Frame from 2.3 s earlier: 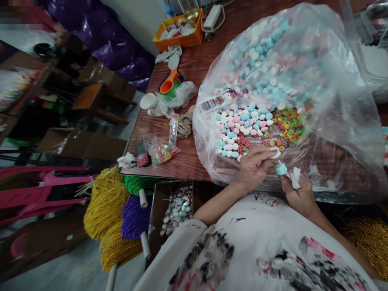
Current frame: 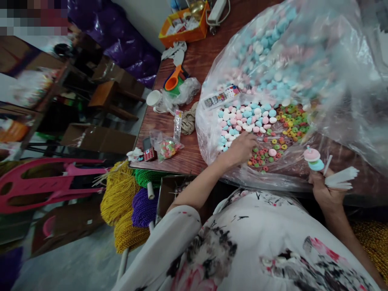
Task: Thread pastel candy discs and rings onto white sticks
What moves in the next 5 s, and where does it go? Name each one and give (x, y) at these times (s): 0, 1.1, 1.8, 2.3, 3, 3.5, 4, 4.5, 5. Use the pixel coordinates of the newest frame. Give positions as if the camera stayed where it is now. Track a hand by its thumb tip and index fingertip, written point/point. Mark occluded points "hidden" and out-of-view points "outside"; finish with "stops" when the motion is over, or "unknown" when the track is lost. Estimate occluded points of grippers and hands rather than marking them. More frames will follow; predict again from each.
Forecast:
bundle of white sticks: (341, 179) (292, 183) (296, 176) (295, 174) (303, 174) (324, 172) (317, 173) (317, 177) (292, 175)
white stick with blue candy disc: (316, 165) (286, 168) (284, 168) (283, 166) (284, 167) (304, 164) (303, 165) (302, 168) (281, 167)
pink candy disc: (312, 154) (277, 161) (278, 160) (277, 158) (280, 162) (300, 156) (298, 158) (297, 161) (275, 160)
orange candy ring: hidden (265, 152) (273, 156) (274, 154) (277, 158) (297, 152) (296, 153) (293, 156) (271, 157)
left hand: (250, 148)/(254, 151) (265, 154)/(265, 150) (267, 156)/(259, 133) (267, 149)/(262, 131) (274, 157)/(279, 154) (254, 146)/(254, 139) (229, 139)/(232, 140) (235, 139)/(237, 138) (250, 142)/(247, 132)
right hand: (310, 172)/(310, 178) (295, 185)/(285, 176) (287, 179)/(284, 183) (287, 177)/(283, 179) (286, 176)/(289, 186) (300, 172)/(303, 182) (301, 174)/(303, 181) (300, 177)/(302, 185) (288, 179)/(287, 184)

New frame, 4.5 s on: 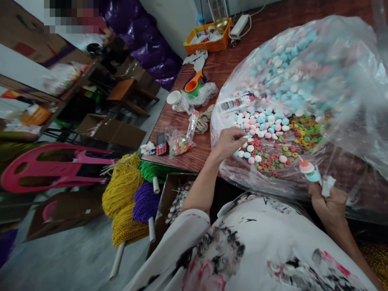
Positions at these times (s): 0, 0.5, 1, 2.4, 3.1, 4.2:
bundle of white sticks: (327, 186) (303, 180) (297, 173) (299, 169) (308, 171) (291, 177)
white stick with blue candy disc: (312, 175) (292, 172) (289, 167) (285, 164) (289, 165) (276, 164)
pink candy disc: (307, 168) (287, 165) (282, 160) (281, 158) (284, 157) (272, 154)
orange candy ring: (304, 163) (283, 161) (279, 157) (278, 152) (281, 153) hidden
white candy disc: hidden (262, 141) (271, 145) (275, 145) (278, 147) (266, 142)
left hand: (249, 140)/(251, 140) (265, 144)/(262, 135) (274, 150)/(270, 140) (270, 147)/(277, 140) (277, 156)/(277, 139) (271, 142)/(273, 139)
right hand: (310, 185)/(311, 193) (298, 184)/(297, 190) (296, 180)/(291, 182) (285, 173)/(288, 185) (288, 171)/(289, 183) (282, 178)/(274, 176)

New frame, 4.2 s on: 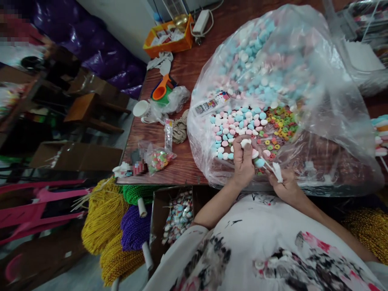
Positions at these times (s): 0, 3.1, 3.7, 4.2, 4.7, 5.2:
bundle of white sticks: (277, 171) hidden (307, 166) (291, 169) (303, 178) (302, 172)
white stick: hidden hidden (288, 158) (276, 160) (271, 164) (275, 164)
left hand: (250, 143)/(252, 139) (230, 133)/(236, 129) (267, 154)/(263, 142) (267, 155)/(261, 143) (259, 148)/(257, 142) (267, 154)/(269, 148)

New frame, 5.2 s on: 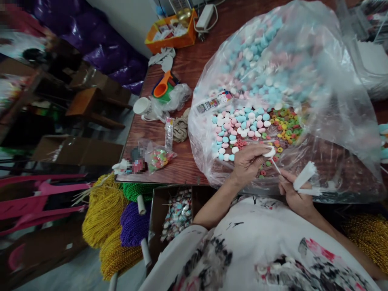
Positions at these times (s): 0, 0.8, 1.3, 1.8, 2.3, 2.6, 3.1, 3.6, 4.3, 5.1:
bundle of white sticks: (305, 178) (321, 166) (296, 171) (292, 173) (296, 177) (303, 172) (327, 166) (330, 169) (328, 170) (296, 184)
white stick: (276, 167) (298, 151) (273, 158) (272, 162) (274, 164) (278, 159) (301, 149) (301, 151) (300, 151) (275, 163)
white candy disc: (270, 152) (302, 159) (281, 164) (278, 167) (279, 169) (287, 169) (307, 161) (307, 160) (307, 161) (285, 172)
green candy ring: hidden hidden (263, 144) (261, 151) (269, 157) (282, 165) (303, 155) (304, 156) (303, 156) (280, 167)
left hand: (270, 158)/(272, 152) (262, 140)/(266, 140) (265, 148)/(261, 140) (264, 155)/(260, 149) (271, 162)/(269, 157) (285, 171)/(289, 168) (258, 131)/(259, 133) (258, 130)/(256, 134) (272, 131)/(274, 129) (266, 150)/(264, 144)
right hand: (279, 178)/(273, 170) (302, 166)/(301, 176) (285, 175)/(286, 185) (281, 178)/(285, 189) (280, 179)/(278, 183) (283, 172)/(285, 185) (306, 165)/(306, 178) (305, 166)/(305, 179) (304, 168)/(305, 179) (291, 183)/(288, 187)

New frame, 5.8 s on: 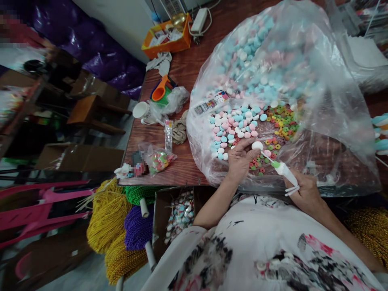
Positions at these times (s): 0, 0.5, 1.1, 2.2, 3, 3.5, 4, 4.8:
bundle of white sticks: (290, 179) (289, 175) (295, 173) (335, 159) (297, 167) (297, 169) (338, 165) (307, 166)
white stick: (269, 158) (270, 159) (274, 160) (309, 146) (278, 157) (277, 161) (307, 151) (286, 157)
white candy disc: (281, 168) (281, 168) (281, 167) (312, 155) (285, 163) (282, 167) (311, 160) (292, 163)
green candy ring: (275, 164) (276, 163) (277, 163) (310, 150) (281, 160) (279, 163) (309, 155) (288, 159)
white candy disc: (257, 146) (259, 148) (268, 152) (308, 144) (276, 155) (275, 159) (306, 149) (284, 155)
yellow candy ring: hidden hidden hidden hidden (267, 149) (269, 154) (304, 142) (279, 151)
left hand: (262, 151)/(255, 140) (264, 153)/(258, 143) (266, 157)/(271, 152) (267, 142)/(273, 140) (266, 149)/(265, 145) (269, 156)/(262, 154) (275, 152)/(273, 153) (277, 149)/(277, 144)
right hand: (288, 180)/(285, 185) (288, 180)/(281, 180) (282, 176)/(279, 180) (307, 161)/(307, 173) (286, 171)/(287, 179) (282, 174)/(286, 184) (306, 167)/(306, 178) (291, 169)/(295, 181)

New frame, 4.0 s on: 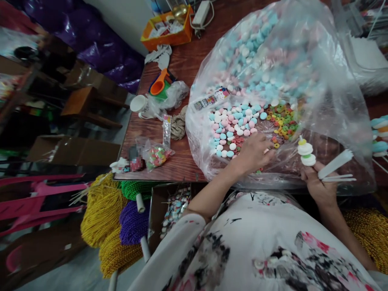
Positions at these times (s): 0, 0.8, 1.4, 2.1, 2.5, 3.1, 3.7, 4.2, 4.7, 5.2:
bundle of white sticks: (335, 166) (305, 166) (303, 174) (323, 160) (326, 167) (326, 168) (324, 170) (321, 173) (289, 175) (287, 172)
white stick: (306, 151) (284, 156) (281, 161) (301, 150) (301, 154) (302, 154) (300, 156) (298, 157) (269, 162) (270, 163)
white candy disc: (309, 160) (290, 162) (285, 167) (303, 157) (304, 161) (305, 161) (303, 162) (302, 163) (274, 169) (275, 169)
green candy ring: (307, 155) (287, 158) (283, 164) (301, 153) (302, 157) (303, 157) (302, 159) (300, 159) (271, 166) (272, 165)
white candy disc: (305, 149) (282, 154) (280, 159) (300, 148) (300, 153) (301, 152) (299, 153) (297, 154) (267, 161) (268, 161)
yellow candy ring: (303, 142) (278, 150) (276, 155) (297, 144) (297, 148) (298, 148) (296, 149) (294, 151) (261, 157) (263, 158)
left hand: (274, 151)/(272, 152) (277, 147)/(276, 143) (273, 152)/(277, 152) (267, 123)/(267, 121) (252, 111)/(251, 112) (221, 137)/(222, 138) (239, 131)/(239, 135) (238, 140)/(242, 140) (250, 152)/(247, 142) (255, 155)/(251, 145)
right hand: (304, 166)/(303, 178) (289, 168)/(293, 180) (284, 173)/(288, 186) (300, 163)/(299, 173) (301, 165)/(301, 177) (300, 166)/(300, 176) (299, 167)/(299, 176) (297, 168)/(298, 178) (277, 178)/(278, 186) (278, 177)/(278, 185)

